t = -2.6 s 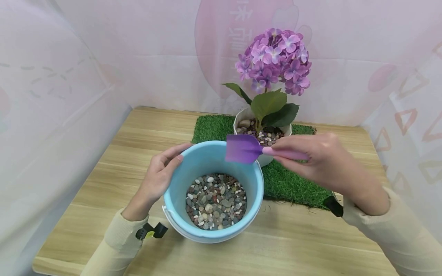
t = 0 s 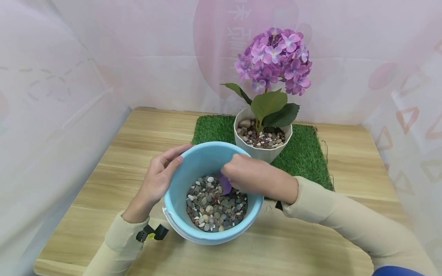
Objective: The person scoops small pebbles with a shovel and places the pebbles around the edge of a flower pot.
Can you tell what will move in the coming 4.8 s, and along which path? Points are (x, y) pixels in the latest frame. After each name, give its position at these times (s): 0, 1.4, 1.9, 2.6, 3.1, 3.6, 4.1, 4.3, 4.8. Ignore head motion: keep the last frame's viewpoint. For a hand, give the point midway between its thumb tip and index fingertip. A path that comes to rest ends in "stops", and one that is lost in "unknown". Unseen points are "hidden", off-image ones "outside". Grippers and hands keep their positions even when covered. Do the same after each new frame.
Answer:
purple shovel with pink handle: (227, 182) (213, 190) (214, 189) (218, 187) (222, 183) (226, 181) (232, 177) (234, 176) (240, 173)
scoop of small pebbles: hidden (194, 199) (190, 196) (192, 192) (196, 188) (200, 182) (205, 178) (208, 176) (213, 172)
right hand: (225, 180) (207, 192) (215, 189) (222, 187) (228, 184) (235, 181) (240, 179) (243, 177) (248, 174)

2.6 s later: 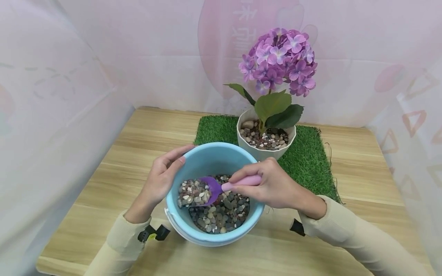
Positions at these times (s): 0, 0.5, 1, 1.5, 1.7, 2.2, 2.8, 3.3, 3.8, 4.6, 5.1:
purple shovel with pink handle: (220, 189) (225, 185) (229, 182) (234, 178) (237, 177) (243, 174) (251, 172) (257, 170) (263, 168) (276, 162) (284, 158)
scoop of small pebbles: (194, 193) (198, 188) (202, 183) (207, 179) (210, 177) (216, 173) (222, 170) (228, 167) (233, 163) (247, 156) (255, 150)
right hand: (225, 188) (230, 185) (238, 182) (243, 180) (246, 179) (251, 176) (260, 173) (267, 172) (274, 171) (286, 165) (295, 160)

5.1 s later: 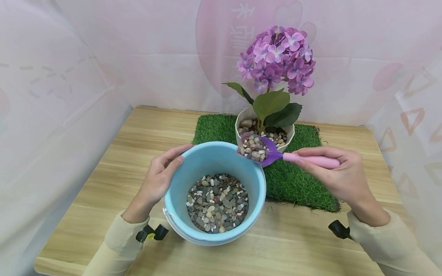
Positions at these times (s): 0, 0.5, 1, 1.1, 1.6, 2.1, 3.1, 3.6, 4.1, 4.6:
purple shovel with pink handle: (282, 156) (288, 151) (293, 148) (294, 147) (299, 146) (303, 146) (310, 145) (307, 142) (305, 139) (305, 132)
scoop of small pebbles: (253, 149) (260, 142) (265, 138) (266, 137) (272, 136) (276, 136) (282, 137) (279, 137) (275, 137) hidden
right hand: (294, 159) (299, 154) (302, 151) (304, 151) (308, 149) (311, 148) (317, 145) (311, 141) (308, 134) (303, 129)

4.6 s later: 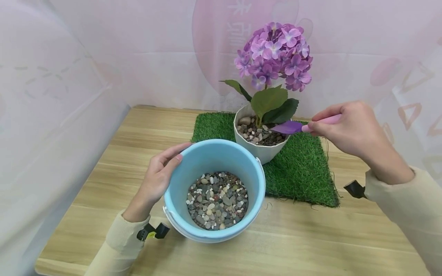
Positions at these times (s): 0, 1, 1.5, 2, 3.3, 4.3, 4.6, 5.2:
purple shovel with pink handle: (303, 128) (304, 134) (300, 132) (288, 139) (256, 163) (242, 178) (241, 183) (240, 187)
right hand: (301, 125) (306, 135) (304, 136) (297, 142) (257, 167) (240, 180) (238, 183) (239, 185)

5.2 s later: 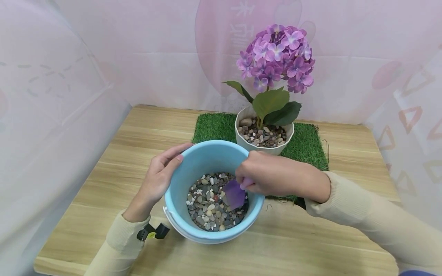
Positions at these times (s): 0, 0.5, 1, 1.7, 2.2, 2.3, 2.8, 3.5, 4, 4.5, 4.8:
purple shovel with pink handle: (240, 189) (228, 193) (221, 197) (215, 196) (217, 189) (218, 187) (223, 183) (235, 176) (245, 173) (255, 170) (261, 168)
scoop of small pebbles: hidden hidden hidden (197, 204) (191, 197) (190, 195) (194, 190) (203, 178) (213, 173) (221, 168) (227, 165)
right hand: (240, 187) (224, 191) (216, 198) (213, 196) (218, 189) (220, 187) (229, 183) (243, 177) (253, 175) (263, 171) (271, 170)

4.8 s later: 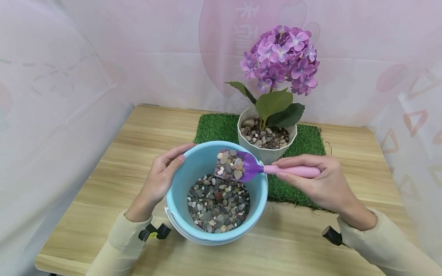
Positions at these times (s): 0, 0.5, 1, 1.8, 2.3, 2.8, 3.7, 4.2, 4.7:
purple shovel with pink handle: (263, 169) (273, 165) (282, 161) (291, 152) (296, 146) (299, 139) (297, 135) stops
scoop of small pebbles: (229, 166) (239, 159) (250, 152) (261, 142) (266, 136) (270, 132) (269, 133) (270, 135) (272, 140)
right hand: (273, 172) (283, 169) (294, 163) (302, 157) (305, 149) (307, 142) (302, 138) (302, 139) (305, 142)

